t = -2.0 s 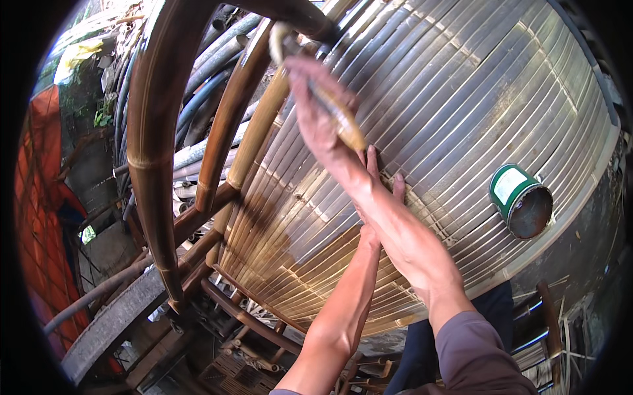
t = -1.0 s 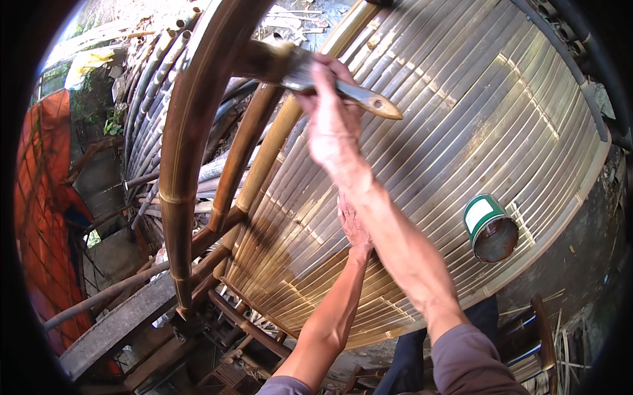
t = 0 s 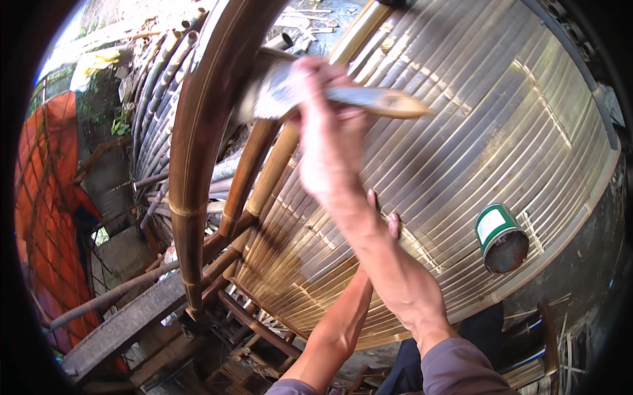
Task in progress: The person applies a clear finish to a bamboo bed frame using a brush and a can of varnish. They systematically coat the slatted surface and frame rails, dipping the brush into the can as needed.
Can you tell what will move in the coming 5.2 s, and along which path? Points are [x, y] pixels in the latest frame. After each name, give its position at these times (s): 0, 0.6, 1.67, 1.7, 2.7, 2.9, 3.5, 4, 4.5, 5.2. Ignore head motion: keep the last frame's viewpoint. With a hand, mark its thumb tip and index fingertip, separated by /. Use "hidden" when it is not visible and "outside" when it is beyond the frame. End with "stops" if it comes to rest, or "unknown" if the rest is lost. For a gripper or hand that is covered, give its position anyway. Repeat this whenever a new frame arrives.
wooden-handled paintbrush: [331, 97] outside [241, 226] [242, 214] [234, 255] [269, 200] [216, 253] hidden hidden hidden
left hand: [395, 216]/[369, 194] [397, 212]/[373, 188] [393, 212]/[367, 186] [392, 212]/[366, 187] [405, 216]/[378, 188] [402, 213]/[377, 185] [406, 210]/[386, 185] [402, 210]/[382, 186] [399, 211]/[378, 188] [390, 215]/[369, 196]
right hand: [302, 72]/[298, 66] outside [225, 217]/[225, 214] [226, 218]/[226, 216] [216, 249]/[215, 246] [253, 193]/[247, 187] [218, 234]/[206, 228] unknown

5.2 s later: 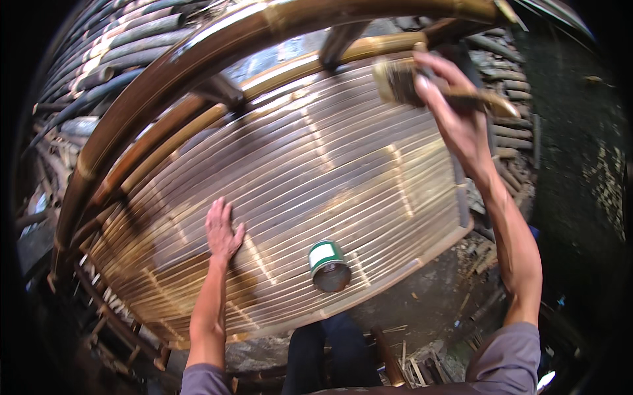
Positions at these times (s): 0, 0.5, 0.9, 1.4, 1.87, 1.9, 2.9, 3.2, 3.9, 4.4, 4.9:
wooden-handled paintbrush: [443, 94] [423, 268] [395, 294] [335, 268] [354, 283] [358, 283] [306, 244] [166, 202] [161, 190] [140, 230] [126, 225]
left hand: [240, 225]/[228, 203] [242, 215]/[229, 194] [243, 208]/[231, 188] [276, 302]/[264, 286] [278, 344]/[265, 332] [279, 345]/[266, 333] [221, 248]/[198, 234] [241, 243]/[216, 223] [245, 250]/[218, 227] [245, 250]/[215, 227] [228, 246]/[220, 225]
right hand: [422, 83]/[418, 62] [430, 259]/[421, 258] [394, 292]/[395, 279] [330, 268]/[328, 257] [352, 285]/[351, 272] [352, 285]/[351, 271] [299, 243]/[306, 225] [158, 201]/[158, 196] [157, 191]/[145, 186] [137, 234]/[134, 233] [129, 227]/[125, 225]

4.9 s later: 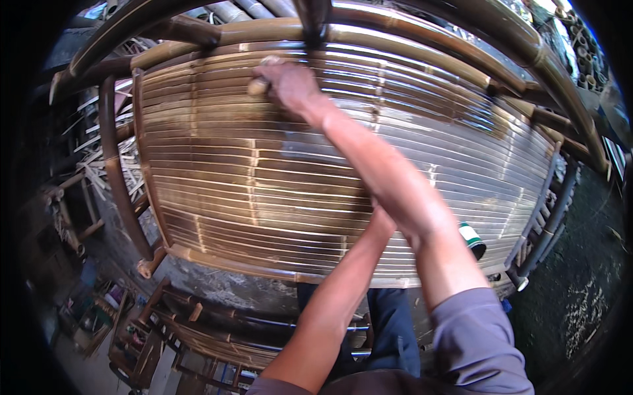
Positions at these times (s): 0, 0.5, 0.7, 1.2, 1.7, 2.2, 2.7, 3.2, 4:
wooden-handled paintbrush: [263, 77] [280, 75] [488, 106] [506, 120] [509, 119] [533, 155] [465, 136] [411, 106] [210, 41]
left hand: [415, 184]/[399, 158] [367, 175]/[391, 159] [412, 195]/[401, 153] [393, 197]/[380, 153] [387, 198]/[376, 153] [390, 198]/[379, 152] [398, 196]/[384, 152] [318, 315]/[305, 297] [298, 307]/[291, 294]
right hand: [267, 83]/[260, 76] [285, 73]/[268, 70] [484, 108]/[480, 98] [499, 122]/[496, 114] [500, 120]/[498, 111] [520, 142]/[517, 136] [452, 136]/[452, 122] [395, 97]/[394, 89] [188, 31]/[207, 16]

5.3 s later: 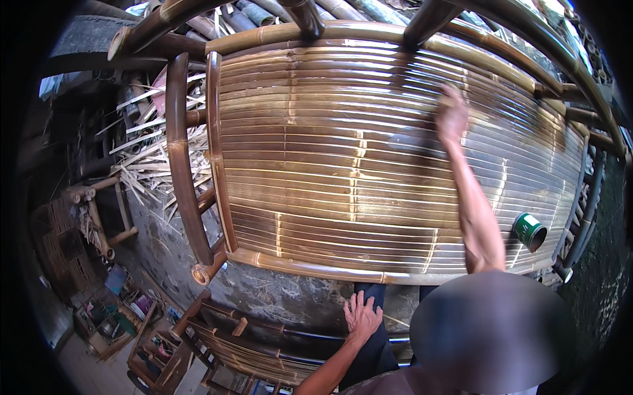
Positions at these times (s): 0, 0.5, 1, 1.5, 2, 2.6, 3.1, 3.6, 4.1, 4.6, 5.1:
wooden-handled paintbrush: [450, 97] [455, 113] [411, 164] [463, 167] [553, 264] [524, 236] [525, 240] [538, 255] [503, 202] [481, 172] [504, 142]
left hand: [378, 309]/[371, 298] [381, 308]/[374, 298] [377, 306]/[370, 294] [373, 304]/[366, 292] [378, 300]/[371, 287] [380, 301]/[375, 289] [375, 290]/[369, 279] [380, 292]/[374, 280] [389, 303]/[383, 291] stops
right hand: [435, 95]/[429, 86] [443, 109]/[442, 102] [402, 166]/[396, 156] [444, 171]/[447, 159] [552, 253]/[551, 247] [517, 234]/[521, 227] [521, 241]/[529, 236] [538, 249]/[539, 241] [500, 197]/[499, 191] [487, 169]/[474, 164] [500, 137]/[494, 133]

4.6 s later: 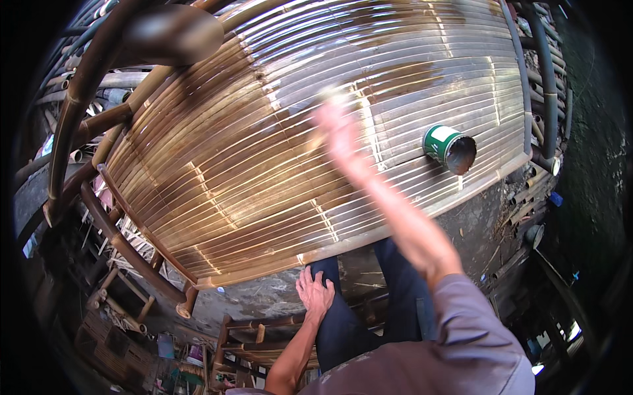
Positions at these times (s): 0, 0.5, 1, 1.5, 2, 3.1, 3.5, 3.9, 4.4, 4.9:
wooden-handled paintbrush: [324, 118] [349, 61] [373, 33] [334, 73] [440, 53] [457, 80] [438, 21] [456, 9] [345, 94] [331, 147]
left hand: [328, 282]/[320, 272] [328, 280]/[320, 270] [327, 281]/[319, 271] [328, 279]/[319, 269] [369, 270]/[353, 259] [402, 262]/[382, 241] [421, 269]/[402, 254] [428, 259]/[406, 251] [427, 254]/[407, 248] [420, 255]/[401, 250]
right hand: [326, 112]/[314, 114] [339, 60]/[330, 61] [355, 35]/[353, 33] [322, 77]/[315, 73] [428, 53]/[419, 50] [451, 82]/[448, 81] [437, 23]/[426, 19] [448, 11]/[443, 9] [334, 103]/[329, 92] [329, 156]/[320, 151]

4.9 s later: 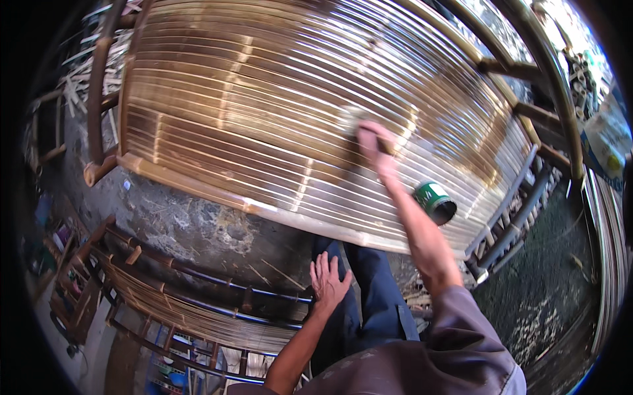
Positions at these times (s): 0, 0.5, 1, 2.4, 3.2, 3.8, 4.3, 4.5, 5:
wooden-handled paintbrush: [367, 133] [266, 67] [456, 150] [413, 213] [491, 220] [468, 225] [472, 236] [465, 241] [505, 195]
left hand: [349, 272]/[335, 257] [348, 269]/[334, 253] [350, 264]/[340, 246] [358, 273]/[353, 258] [409, 282]/[416, 271] [496, 151]/[494, 147] [495, 149]/[496, 145] [514, 226]/[519, 216] [468, 230]/[472, 223]
right hand: [359, 137]/[356, 128] [256, 71]/[248, 71] [450, 144]/[449, 139] [417, 212]/[412, 205] [492, 218]/[490, 213] [473, 225]/[471, 220] [478, 237]/[475, 228] [468, 240]/[465, 233] [504, 193]/[505, 188]

